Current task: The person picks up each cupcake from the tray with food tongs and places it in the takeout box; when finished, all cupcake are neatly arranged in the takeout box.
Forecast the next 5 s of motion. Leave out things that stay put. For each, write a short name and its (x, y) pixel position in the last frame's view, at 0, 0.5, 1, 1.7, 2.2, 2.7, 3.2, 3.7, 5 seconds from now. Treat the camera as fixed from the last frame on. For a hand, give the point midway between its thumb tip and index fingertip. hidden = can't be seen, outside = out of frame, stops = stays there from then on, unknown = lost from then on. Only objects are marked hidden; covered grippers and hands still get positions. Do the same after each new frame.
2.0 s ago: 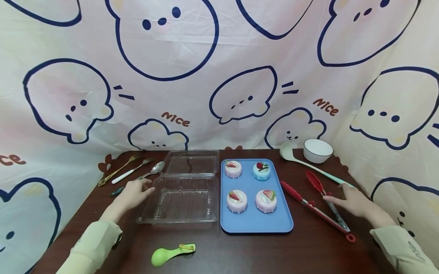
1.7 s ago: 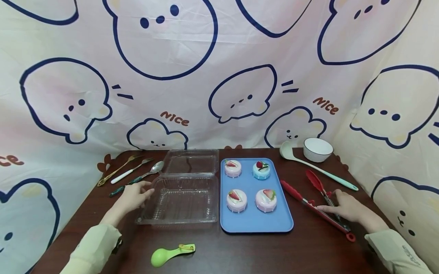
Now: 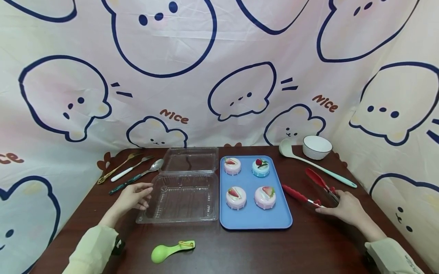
red and steel food tongs: (322, 197) (324, 193) (311, 202) (305, 210) (306, 207) (279, 188) (219, 187) (201, 193) (196, 193)
pink cupcake with strawberry and green garnish: (265, 197) (265, 197) (265, 197) (265, 197) (265, 193) (239, 173) (182, 180) (169, 190) (168, 192)
right hand: (323, 200) (323, 196) (310, 205) (305, 215) (306, 213) (278, 194) (219, 191) (200, 197) (196, 199)

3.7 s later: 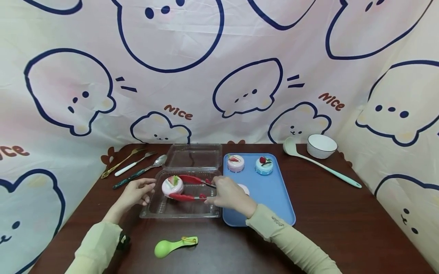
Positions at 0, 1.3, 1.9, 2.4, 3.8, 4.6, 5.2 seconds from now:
red and steel food tongs: (204, 190) (200, 190) (202, 190) (256, 192) (274, 207) (255, 190) (224, 198)
pink cupcake with strawberry slice: (242, 190) (242, 190) (242, 190) (242, 190) (241, 194) (217, 180) (189, 198)
right hand: (204, 194) (200, 196) (202, 197) (254, 194) (273, 212) (254, 193) (226, 201)

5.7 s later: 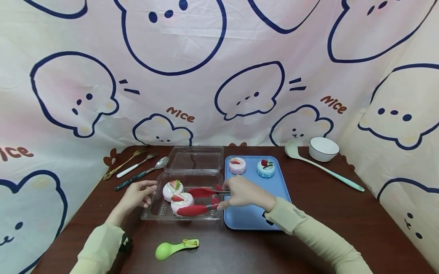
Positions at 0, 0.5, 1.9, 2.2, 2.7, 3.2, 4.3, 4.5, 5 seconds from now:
red and steel food tongs: (215, 199) (209, 201) (218, 197) (242, 184) (292, 177) (294, 181) (293, 182) (292, 182) (290, 177)
blue cupcake with red berry: (265, 168) (265, 168) (265, 168) (265, 168) (265, 168) (265, 168) (265, 169) (265, 169) (260, 161)
right hand: (216, 201) (211, 202) (220, 197) (243, 186) (291, 180) (293, 187) (291, 187) (291, 186) (289, 182)

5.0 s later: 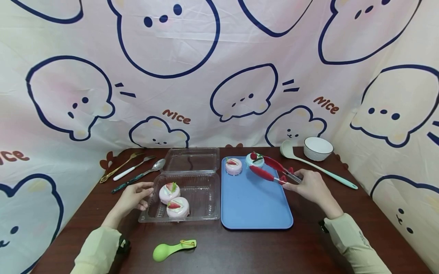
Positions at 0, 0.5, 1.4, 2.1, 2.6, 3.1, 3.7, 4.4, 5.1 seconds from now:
red and steel food tongs: (285, 176) (259, 178) (221, 189) (216, 190) (217, 189) (217, 189) (225, 182) (260, 173) (257, 174)
blue cupcake with red berry: (254, 161) (224, 164) (191, 187) (189, 190) stops
right hand: (284, 181) (259, 183) (222, 194) (218, 197) (219, 195) (219, 195) (225, 186) (259, 177) (258, 181)

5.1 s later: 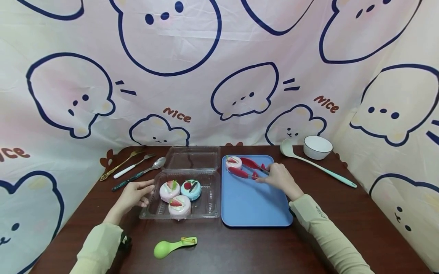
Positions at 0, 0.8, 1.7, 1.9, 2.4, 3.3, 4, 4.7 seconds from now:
red and steel food tongs: (258, 173) (261, 169) (240, 192) (239, 195) (234, 194) (227, 194) (230, 194) (260, 183)
pink cupcake with strawberry slice: (234, 164) (232, 157) (203, 191) (202, 194) (201, 200) (200, 204) stops
right hand: (259, 179) (260, 173) (241, 196) (240, 197) (235, 197) (230, 198) (230, 197) (260, 186)

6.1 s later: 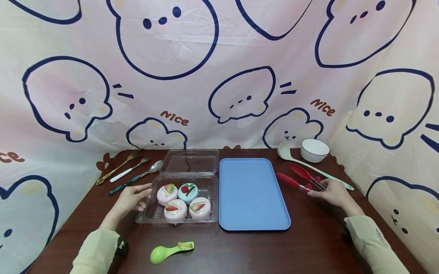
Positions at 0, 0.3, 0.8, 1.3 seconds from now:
right hand: (310, 188) (309, 192) (311, 198) (313, 194)

